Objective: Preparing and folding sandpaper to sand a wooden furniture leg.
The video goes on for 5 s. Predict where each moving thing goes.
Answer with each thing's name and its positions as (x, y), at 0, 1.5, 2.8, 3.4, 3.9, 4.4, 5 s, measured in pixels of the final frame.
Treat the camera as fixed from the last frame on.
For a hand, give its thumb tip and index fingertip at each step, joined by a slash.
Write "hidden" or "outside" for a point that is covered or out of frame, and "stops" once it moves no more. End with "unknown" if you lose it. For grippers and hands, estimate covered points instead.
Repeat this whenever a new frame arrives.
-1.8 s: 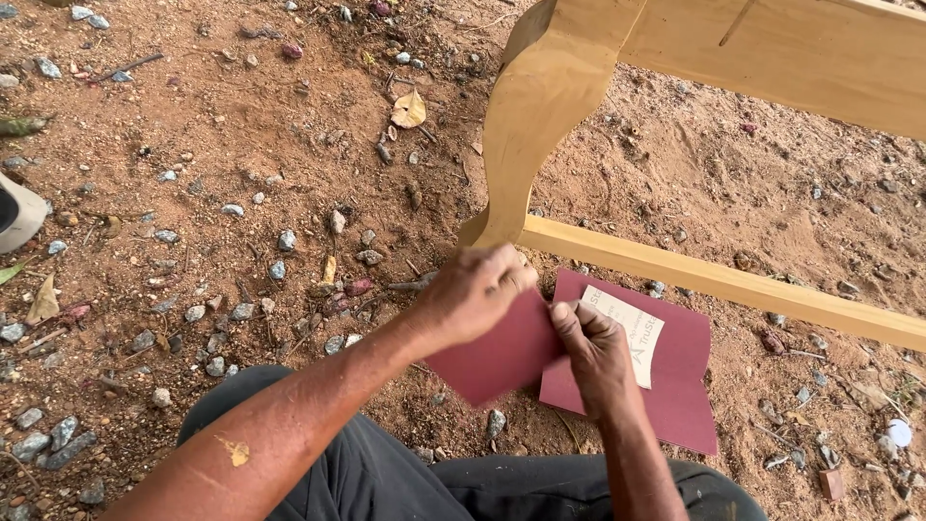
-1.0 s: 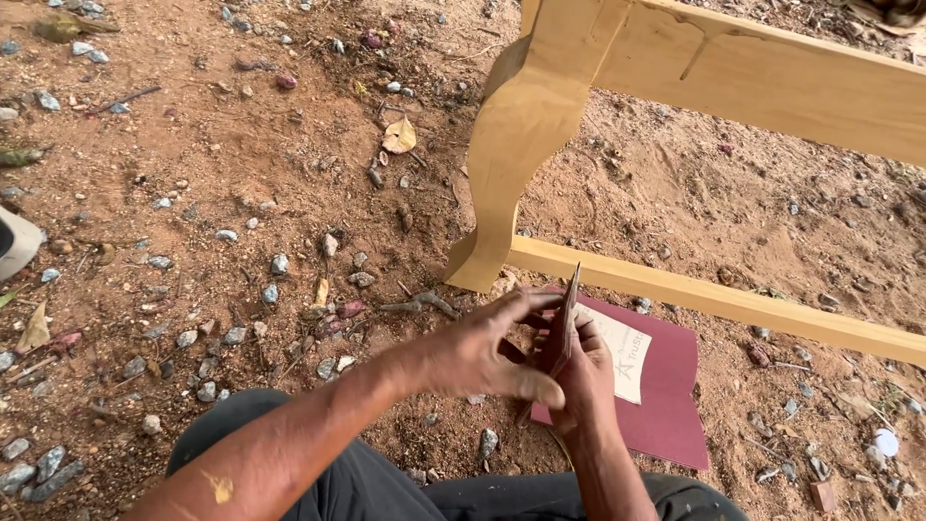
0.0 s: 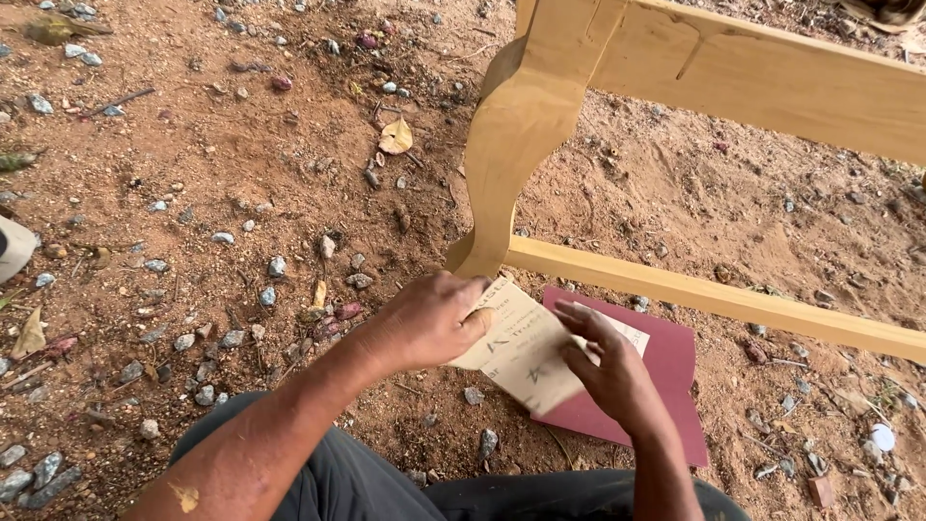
folded sandpaper piece: (524, 344) (500, 399) (505, 374) (478, 329) (484, 303) (495, 281) (491, 314)
torn sandpaper square: hidden hidden hidden (599, 353) (605, 331) (599, 322) (567, 330)
left hand: (485, 310)/(478, 305) (524, 339)/(509, 335) (491, 328)/(476, 313) (479, 286)/(454, 288) (453, 285)/(446, 273) (451, 228)/(443, 237) (479, 276)/(476, 274)
right hand: (563, 350)/(559, 308) (539, 345)/(535, 341) (587, 358)/(583, 355) (633, 330)/(633, 329) (658, 318)/(652, 319) (664, 311)/(653, 323) (605, 322)/(612, 309)

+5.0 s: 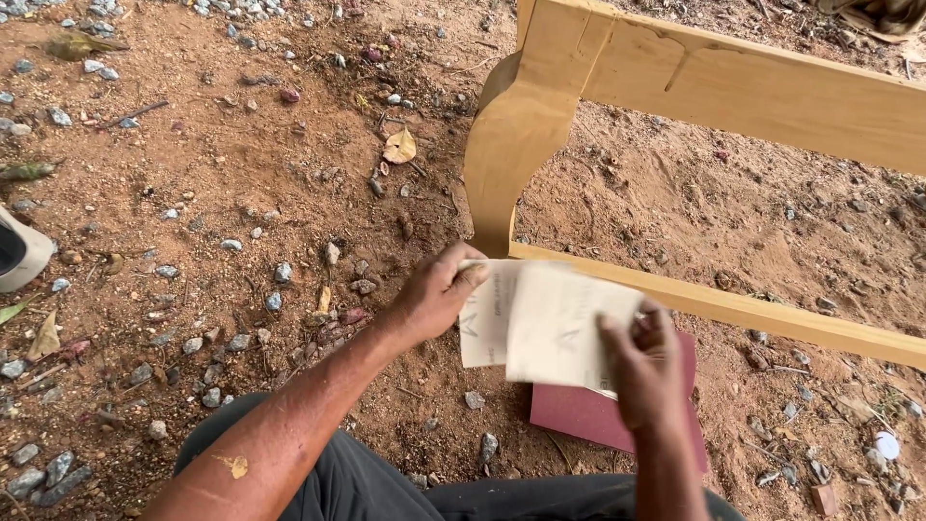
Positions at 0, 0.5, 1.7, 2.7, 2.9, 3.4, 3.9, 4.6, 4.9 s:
folded sandpaper piece: (492, 311) (519, 331) (624, 297) (603, 340) (605, 330) (593, 251) (468, 315) (476, 324) (451, 313)
torn sandpaper square: (567, 327) (528, 330) (626, 298) (597, 340) (597, 329) (579, 248) hidden hidden hidden
left hand: (480, 274)/(477, 272) (491, 269)/(498, 279) (511, 293)/(505, 254) (568, 331)/(563, 329) (569, 318)/(554, 297) (560, 226)/(552, 225) (463, 302)/(454, 295) (450, 330)/(462, 328) (421, 326)/(431, 323)
right hand: (604, 319)/(611, 307) (563, 323)/(578, 289) (652, 298)/(658, 298) (629, 321)/(626, 327) (627, 313)/(623, 312) (694, 297)/(653, 308) (580, 312)/(570, 313) (548, 342)/(578, 285) (550, 343)/(586, 280)

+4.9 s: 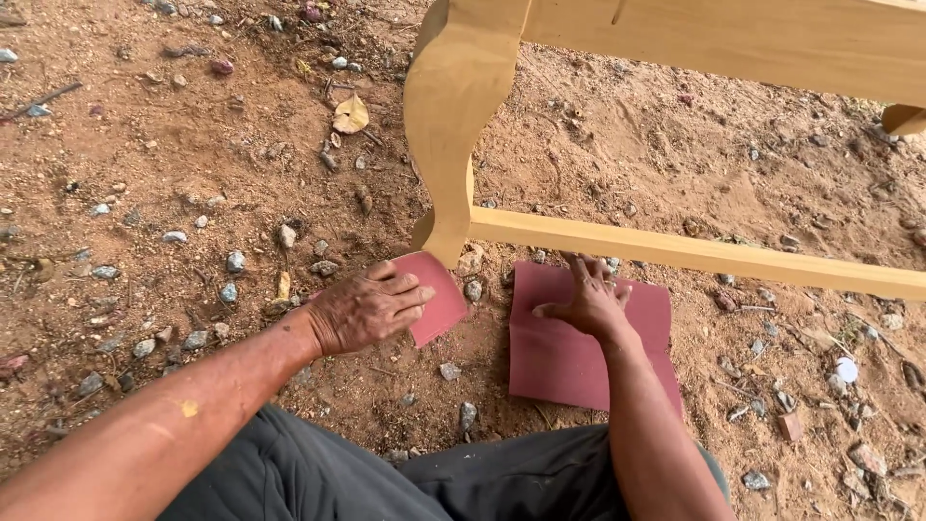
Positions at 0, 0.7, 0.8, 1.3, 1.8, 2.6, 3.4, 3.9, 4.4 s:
folded sandpaper piece: (427, 297) (417, 306) (416, 306) (417, 305) (412, 301) (357, 298) stops
large maroon sandpaper sheet: (586, 344) (586, 334) (586, 333) (599, 313) (904, 285) (573, 301) (507, 330) (498, 337) (489, 344)
left hand: (397, 312)/(408, 309) (393, 348)/(408, 325) (396, 349)/(416, 323) (405, 342)/(413, 321) (428, 346)/(422, 332) (507, 263)/(485, 270) (487, 257)/(466, 207) (493, 252)/(477, 199) (483, 250)/(472, 212)
right hand: (533, 318)/(564, 251) (560, 297)/(572, 259) (562, 296)/(572, 261) (611, 309)/(607, 304) (853, 392)/(845, 377) (635, 304)/(621, 299) (514, 312)/(565, 254) (497, 327)/(566, 261) (487, 337)/(563, 269)

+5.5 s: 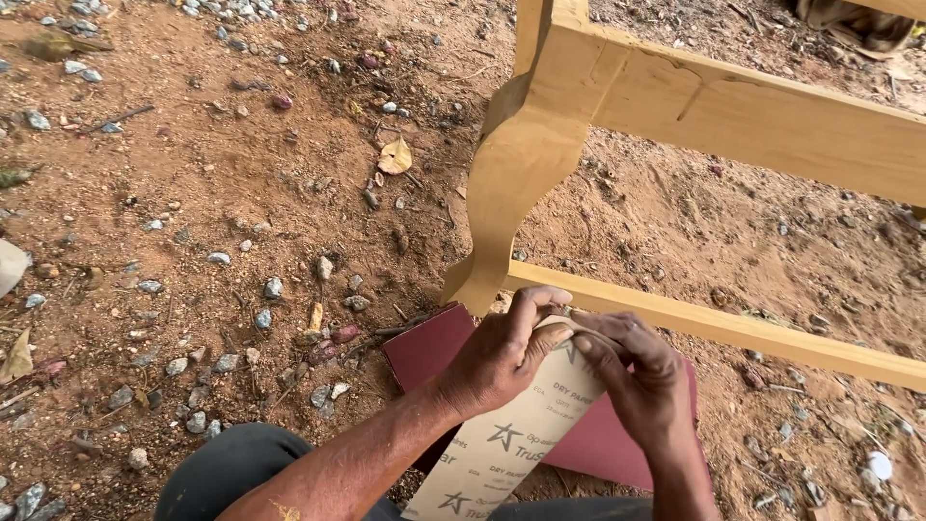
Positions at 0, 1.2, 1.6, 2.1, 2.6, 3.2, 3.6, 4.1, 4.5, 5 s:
large maroon sandpaper sheet: (518, 417) (520, 392) (552, 370) (553, 368) (541, 366) (540, 374) (542, 379) (535, 386) (555, 376) (549, 380)
left hand: (563, 331)/(559, 298) (535, 314)/(542, 306) (548, 341)/(552, 316) (547, 335)/(537, 325) (518, 321)/(513, 339) (511, 357)/(509, 322) (520, 350)/(515, 328) (524, 340)/(512, 331) (512, 327)/(513, 292) (528, 330)/(514, 308)
right hand: (588, 347)/(583, 326) (575, 335)/(572, 320) (665, 318)/(672, 300) (659, 315)/(667, 300) (590, 334)/(602, 295) (599, 344)/(591, 339) (603, 346)/(593, 337) (545, 354)/(539, 341) (581, 347)/(577, 334) (572, 349)/(567, 333)

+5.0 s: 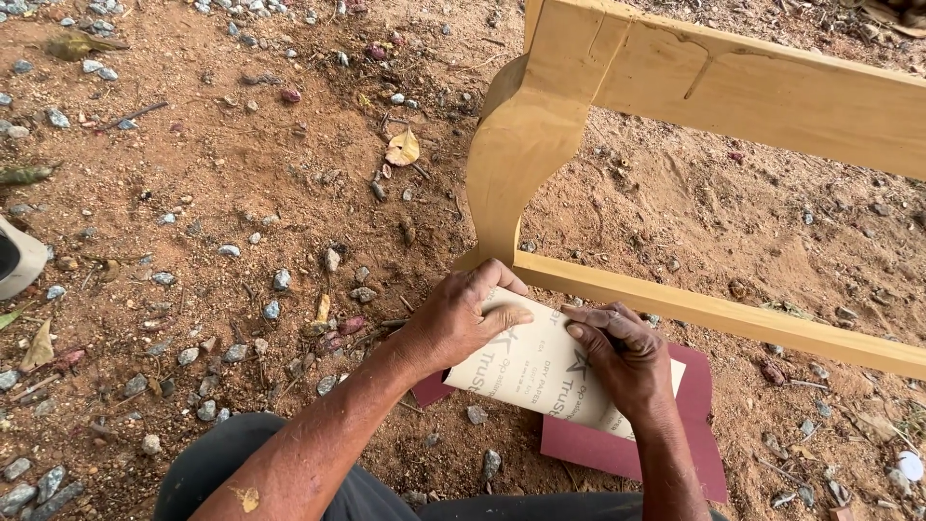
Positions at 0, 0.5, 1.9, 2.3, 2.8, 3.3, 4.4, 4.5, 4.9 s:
large maroon sandpaper sheet: (550, 368) (548, 370) (520, 371) (509, 395) (525, 316) (515, 297) (542, 343) (554, 354) (546, 362)
left hand: (527, 317)/(513, 295) (528, 314)/(511, 295) (486, 340)/(465, 338) (534, 344)/(519, 347) (506, 276)/(494, 284) (486, 254)/(477, 264) (513, 302)/(514, 304) (545, 317)/(530, 322) (542, 316)/(529, 314)
right hand: (574, 336)/(568, 320) (569, 340)/(562, 323) (632, 331)/(630, 324) (595, 324)/(586, 326) (512, 341)/(516, 328) (544, 329)/(536, 324) (594, 310)/(581, 304) (600, 306)/(593, 300) (632, 301)/(619, 300)

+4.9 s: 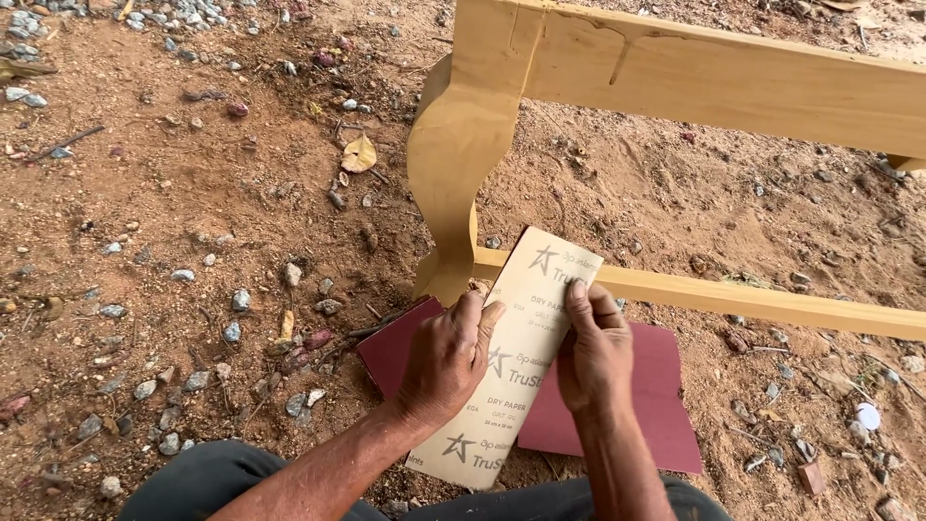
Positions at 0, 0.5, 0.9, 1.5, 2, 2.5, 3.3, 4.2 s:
large maroon sandpaper sheet: (506, 359) (514, 369) (513, 373) (475, 315) (475, 297) (480, 295) (551, 253) (527, 211)
left hand: (497, 313)/(484, 313) (500, 322)/(491, 329) (507, 326)/(496, 330) (453, 273)/(445, 281) (448, 250)/(440, 265) (451, 249)/(448, 260) (478, 292)/(470, 290) (446, 259)/(436, 257)
right hand: (585, 289)/(573, 289) (598, 286)/(593, 289) (622, 282)/(609, 284) (511, 318)/(500, 326) (499, 328)/(488, 328) (508, 318)/(497, 316) (538, 303)/(532, 297) (478, 353)/(468, 349)

